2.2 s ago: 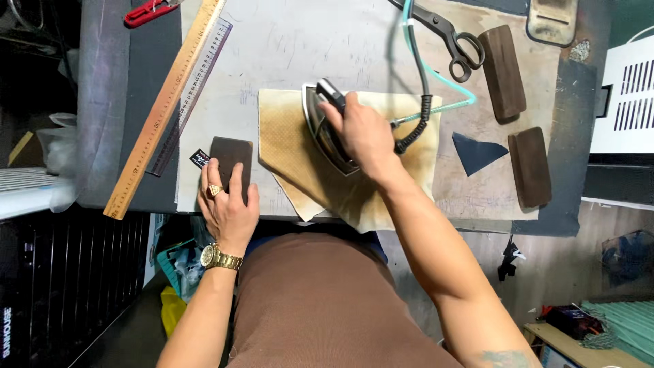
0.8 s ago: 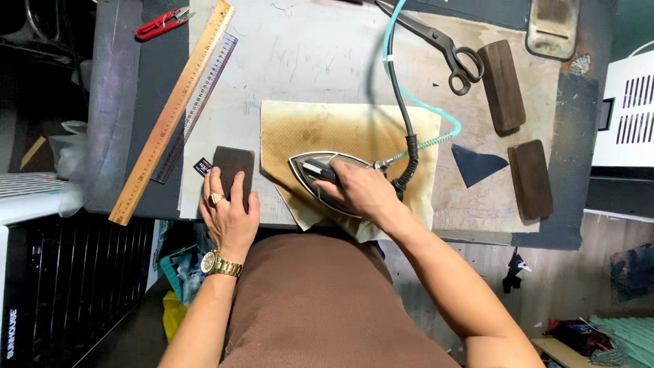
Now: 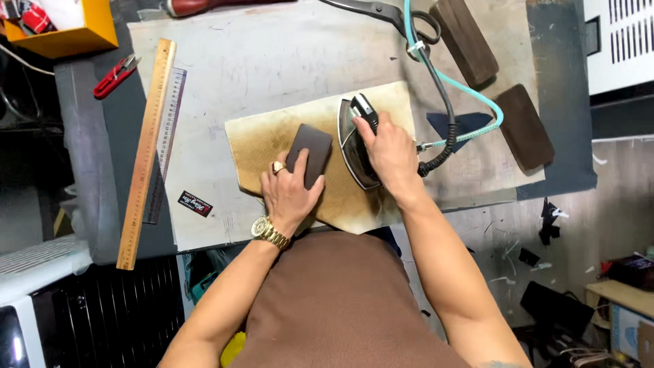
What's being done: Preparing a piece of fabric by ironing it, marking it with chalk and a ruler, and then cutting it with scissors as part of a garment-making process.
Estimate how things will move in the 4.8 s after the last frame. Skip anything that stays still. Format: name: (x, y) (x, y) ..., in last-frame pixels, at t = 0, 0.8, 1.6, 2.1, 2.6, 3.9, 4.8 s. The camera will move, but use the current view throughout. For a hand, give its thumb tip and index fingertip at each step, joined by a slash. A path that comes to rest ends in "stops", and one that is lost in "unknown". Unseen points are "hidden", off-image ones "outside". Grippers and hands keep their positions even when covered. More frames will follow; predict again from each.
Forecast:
steam iron with black handle: (363, 143) (384, 151) (403, 147) outside outside stops
dark wooden pressing block: (308, 158) (295, 169) (309, 164) (288, 169) stops
scorched cream pressing cloth: (322, 158) (322, 158) (322, 158) (322, 158) (322, 158) (321, 161) (307, 160)
navy triangular fabric piece: (457, 128) (457, 128) (457, 128) (457, 128) (457, 128) (443, 133) (446, 125)
left hand: (320, 178)/(305, 149) (297, 187)/(310, 165) (322, 181)/(324, 159) (376, 188)/(374, 175) (428, 124)/(426, 115) (409, 182)/(400, 188) (149, 183)/(126, 178)
right hand: (356, 120)/(377, 132) (387, 124)/(401, 136) (430, 106)/(430, 118) outside unknown

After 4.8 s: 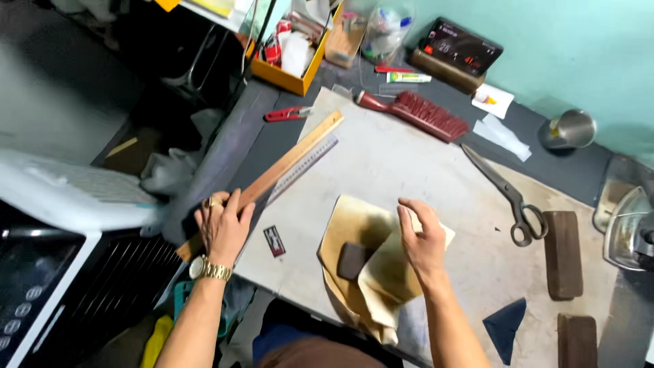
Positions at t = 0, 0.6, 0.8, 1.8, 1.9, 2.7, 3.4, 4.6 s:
scorched cream pressing cloth: (380, 266) (360, 290) stops
long wooden ruler: (262, 184) (262, 184) (262, 184) (392, 309) (415, 330) outside outside outside
navy triangular fabric piece: (505, 327) (505, 327) (505, 327) (515, 329) (514, 326) (510, 329) (510, 329) (512, 342)
blue tailor's chalk: hidden hidden hidden (496, 355) (510, 360) (514, 318) (512, 318) outside
left hand: (250, 205)/(238, 190) (248, 195)/(238, 187) (247, 194)/(238, 186) (388, 311)/(384, 309) (412, 330)/(407, 316) (457, 365)/(453, 349) (455, 365)/(451, 349) (444, 360)/(443, 344)
right hand: (402, 207)/(402, 200) (329, 40)/(347, 40) (330, 38)/(338, 39) (497, 357)/(495, 345) (505, 361)/(504, 347) (517, 322)/(512, 320) (514, 321)/(510, 317) outside

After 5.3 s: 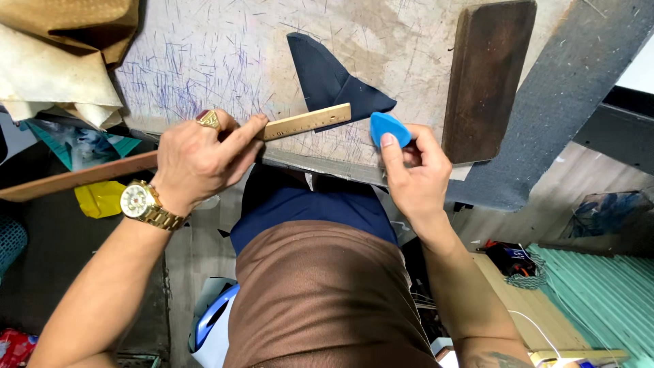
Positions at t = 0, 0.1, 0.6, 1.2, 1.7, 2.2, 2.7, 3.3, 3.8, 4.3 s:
long wooden ruler: (179, 155) (183, 160) (185, 164) (190, 163) (235, 95) (261, 78) (261, 76) (260, 76) (260, 74) outside
navy triangular fabric piece: (332, 87) (332, 87) (332, 87) (332, 87) (314, 89) (301, 60) stops
blue tailor's chalk: (388, 130) (382, 126) (371, 118) (376, 121) (384, 128) (364, 118) (333, 98) (281, 66) (308, 156) (215, 72)
left hand: (256, 138)/(264, 119) (257, 144)/(265, 125) (255, 146)/(263, 126) (248, 136)/(251, 124) (236, 144)/(230, 136) (260, 102)/(248, 73) (262, 98)/(249, 70) (260, 98)/(248, 71) (259, 98)/(248, 71) outside
right hand: (389, 138)/(389, 138) (382, 134)/(383, 136) (373, 124)/(374, 124) (378, 124)/(378, 128) (378, 137)/(378, 147) (365, 123)/(365, 132) (335, 110)/(337, 107) (283, 68)/(291, 51) (307, 160)/(310, 146) (219, 83)/(223, 79)

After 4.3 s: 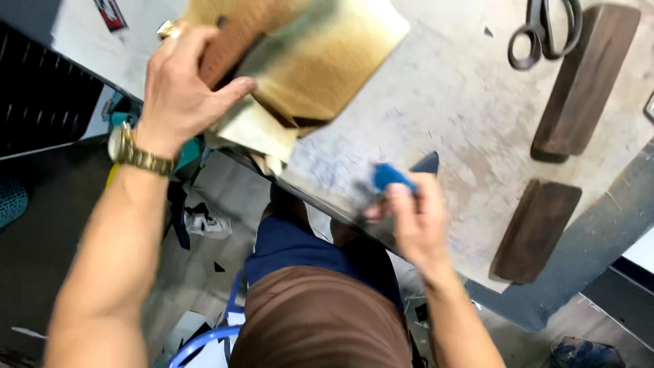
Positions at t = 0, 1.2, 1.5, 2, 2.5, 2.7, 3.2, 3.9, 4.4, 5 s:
long wooden ruler: (233, 43) (139, 61) (152, 42) (152, 42) (200, 133) (208, 138) (210, 137) (207, 137) (206, 138) (142, 53)
navy triangular fabric piece with loose thread: hidden (300, 70) (300, 70) (300, 70) (300, 70) (300, 70) (300, 70) (300, 70) (290, 42) (312, 96)
blue tailor's chalk: (392, 178) (349, 54) (374, 81) (416, 85) (343, 50) (317, 29) (293, 28) (293, 25) (275, 38) (331, 128)
left hand: (255, 86)/(224, 45) (153, 66)/(135, 39) (256, 13)/(228, 1) outside (224, 121)/(212, 97) (231, 132)/(219, 109) (230, 128)/(219, 107) (229, 127)/(220, 106) (220, 128)/(209, 107) (214, 78)/(222, 68)
right hand: (395, 186)/(393, 182) (354, 59)/(350, 70) (378, 85)/(377, 94) (420, 91)/(416, 98) (337, 55)/(341, 60) (311, 37)/(310, 40) (293, 35)/(296, 30) (293, 29)/(295, 24) (276, 48)/(277, 42) (331, 132)/(331, 132)

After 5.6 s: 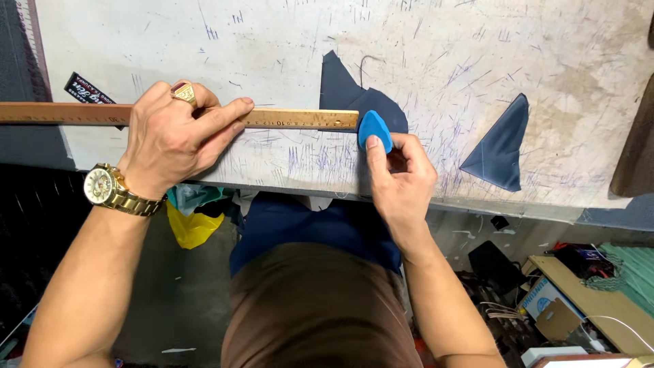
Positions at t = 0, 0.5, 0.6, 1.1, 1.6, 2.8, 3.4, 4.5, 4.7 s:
long wooden ruler: (163, 116) (167, 114) (168, 115) (256, 116) (304, 105) (305, 105) (179, 41) outside (172, 48)
navy triangular fabric piece with loose thread: (355, 100) (355, 100) (355, 100) (335, 106) stops
blue tailor's chalk: (374, 132) (369, 127) (368, 138) (393, 148) (360, 99) (319, 72) (400, 187) hidden hidden
large black tailor's scissors: outside outside outside outside outside outside outside outside (455, 129)
left hand: (244, 118)/(249, 106) (244, 117)/(249, 105) (245, 118)/(247, 104) (266, 141)/(257, 129) (301, 116)/(292, 91) (301, 113)/(292, 92) (189, 72)/(175, 24) outside (309, 150)/(308, 107)
right hand: (375, 139)/(377, 146) (369, 133)/(369, 144) (372, 142)/(374, 154) (393, 153)/(394, 170) (361, 106)/(363, 113) (322, 78)/(323, 76) (406, 196)/(404, 194) (535, 25)/(539, 13) (432, 185)/(420, 215)

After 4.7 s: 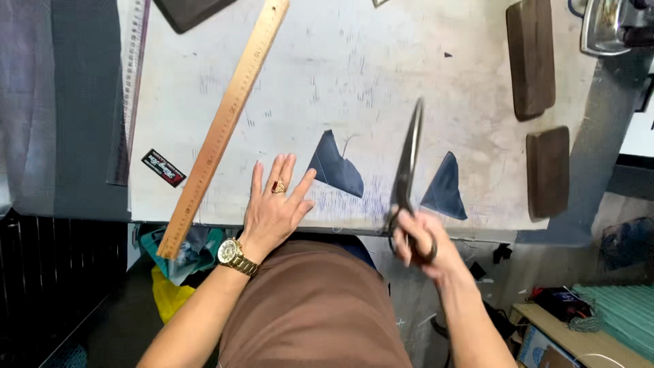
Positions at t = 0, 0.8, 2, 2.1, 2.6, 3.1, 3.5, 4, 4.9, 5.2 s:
navy triangular fabric piece: (446, 190) (446, 190) (446, 190) (446, 190) (421, 206) (419, 197) (420, 195) (417, 199) (402, 204) hidden
navy triangular fabric piece with loose thread: (334, 167) (332, 168) (305, 162) stops
large black tailor's scissors: (407, 179) (347, 225) (433, 300) (435, 308) (427, 309) (417, 276) (422, 263) (418, 246) (489, 182) (482, 150)
left hand: (313, 200)/(314, 170) (313, 195)/(313, 173) (421, 274)/(430, 251) (421, 239)/(438, 212) (391, 224)/(403, 210) (390, 222)/(402, 208) (391, 221)/(402, 207) (391, 222)/(402, 207) (407, 211)/(407, 200) (319, 167)/(305, 152)
right hand: (399, 214)/(394, 238) (347, 273)/(342, 263) (430, 343)/(414, 333) (437, 350)/(418, 343) (442, 350)/(411, 340) (420, 317)/(399, 307) (423, 307)/(416, 305) (416, 297)/(418, 289) (456, 205)/(468, 211) (449, 193)/(466, 189)

